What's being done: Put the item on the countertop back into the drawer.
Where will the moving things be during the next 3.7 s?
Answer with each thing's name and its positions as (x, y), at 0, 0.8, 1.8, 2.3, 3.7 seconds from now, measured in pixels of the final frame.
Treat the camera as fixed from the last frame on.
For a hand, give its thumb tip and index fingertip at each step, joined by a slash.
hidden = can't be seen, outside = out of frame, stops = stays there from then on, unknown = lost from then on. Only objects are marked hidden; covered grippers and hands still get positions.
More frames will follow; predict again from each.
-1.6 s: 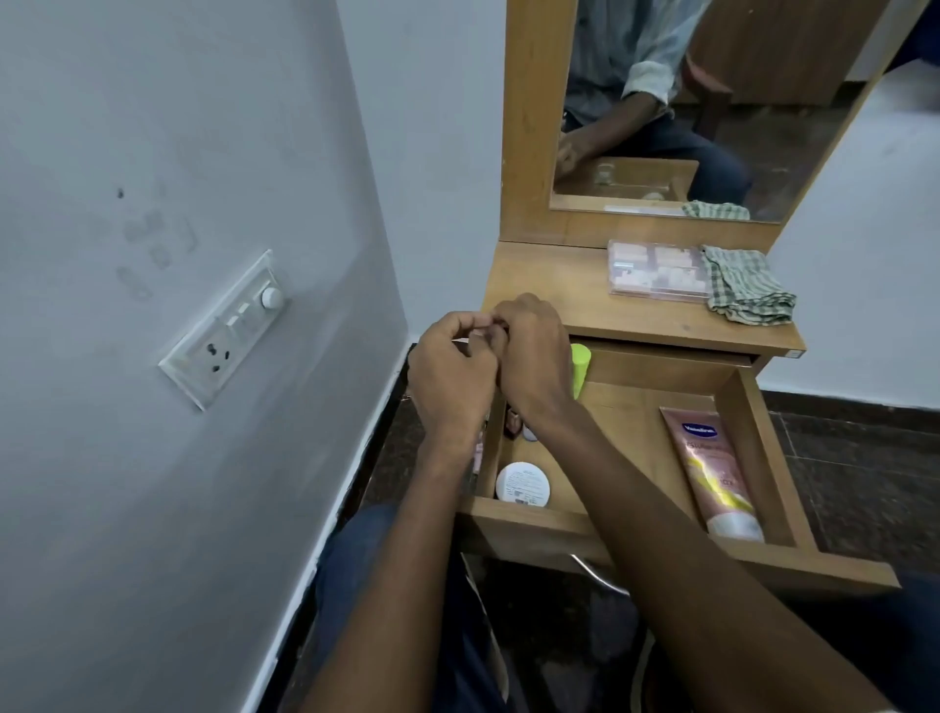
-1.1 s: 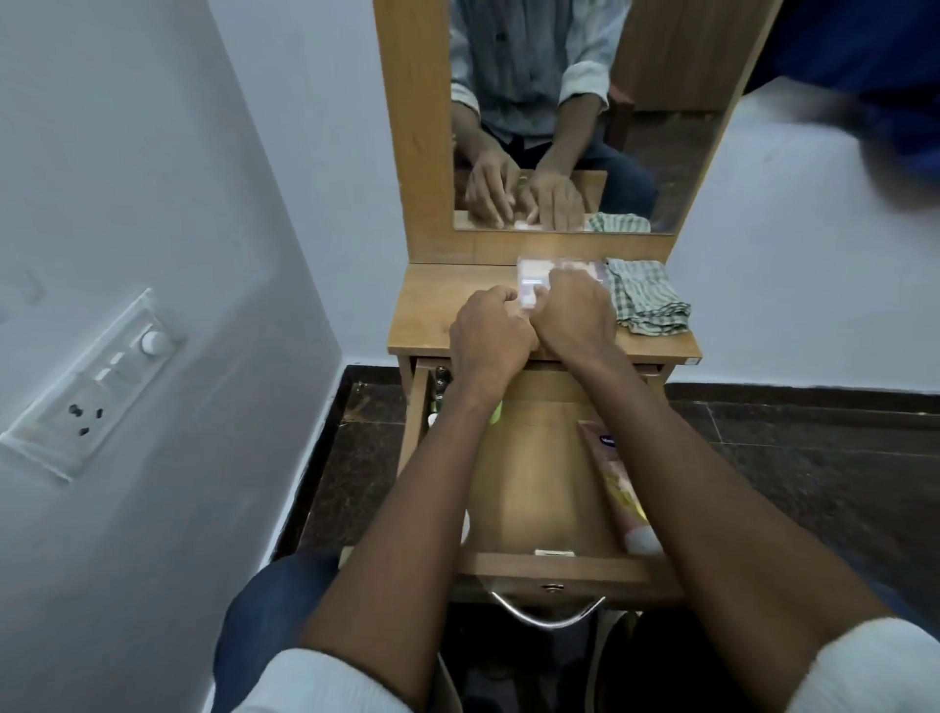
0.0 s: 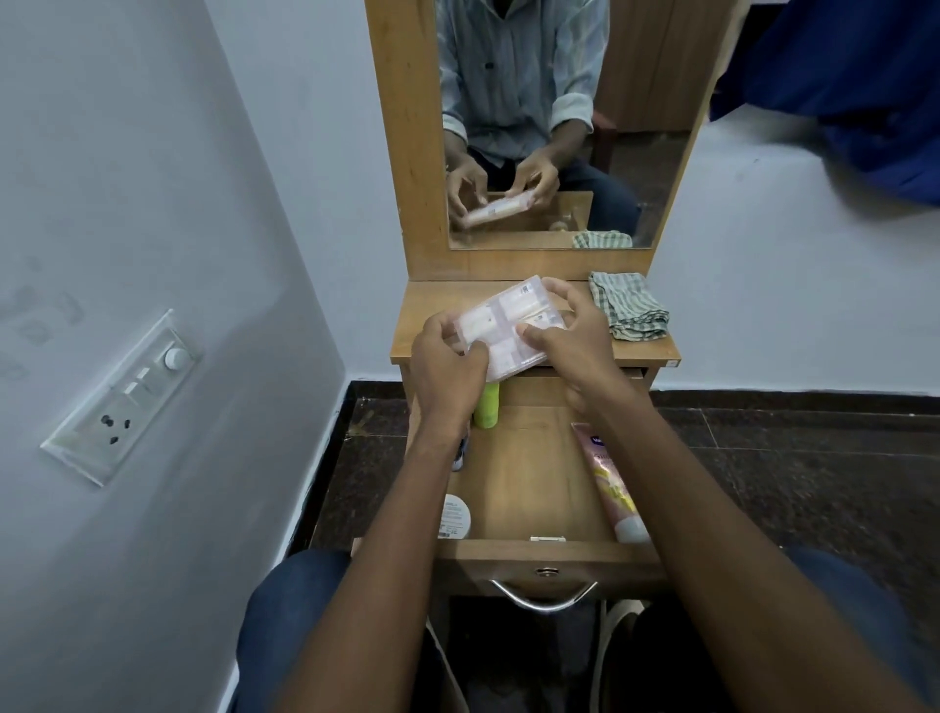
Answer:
clear plastic compartment box: (510, 328) (533, 484) (528, 500) (510, 421) (510, 421)
left hand: (479, 343)/(461, 314) (502, 413)/(510, 411) (499, 401)/(500, 411) (495, 403)/(499, 411) (368, 346)/(384, 342)
right hand: (523, 336)/(539, 289) (543, 449)/(521, 441) (493, 477)/(509, 447) (510, 431)/(514, 447) (388, 343)/(395, 353)

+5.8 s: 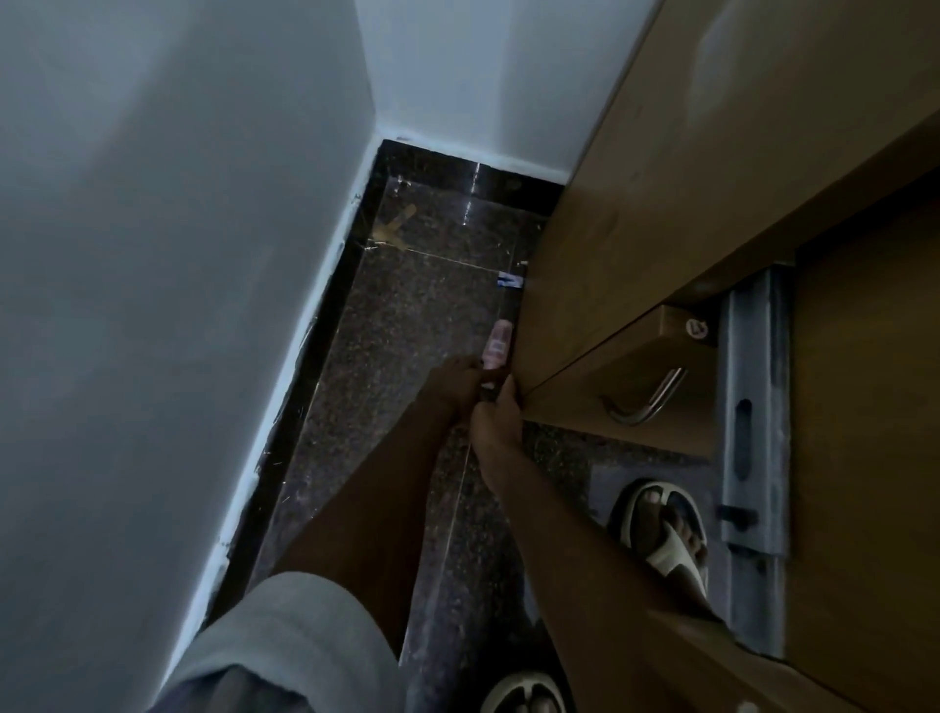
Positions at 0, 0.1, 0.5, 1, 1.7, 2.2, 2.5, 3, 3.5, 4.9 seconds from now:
small pink bottle: (496, 347) (486, 354) (417, 392) (331, 414) hidden hidden hidden hidden outside outside
wooden drawer with metal handle: (852, 500) (852, 500) (852, 500) (852, 500) (852, 500) (852, 500) (852, 500) outside hidden hidden
left hand: (496, 384)/(490, 383) (495, 376)/(474, 388) (439, 405)/(433, 413) (332, 394)/(349, 392) unknown

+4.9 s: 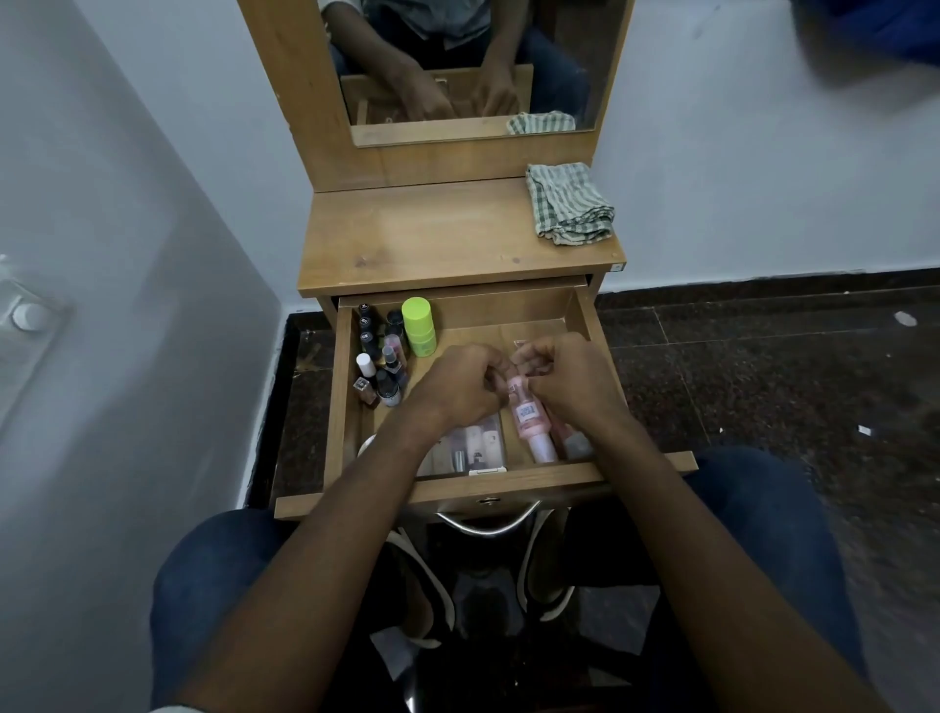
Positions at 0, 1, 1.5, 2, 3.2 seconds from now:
wooden drawer with metal handle: (477, 419) (477, 419) (476, 375) (471, 354) (460, 311)
left hand: (504, 398)/(513, 383) (474, 406)/(483, 392) (446, 307)/(445, 259) (451, 326)/(417, 266) (420, 292)/(419, 264)
right hand: (521, 386)/(515, 367) (510, 390)/(504, 390) (508, 302)/(499, 285) (470, 295)/(488, 249) (495, 302)/(485, 263)

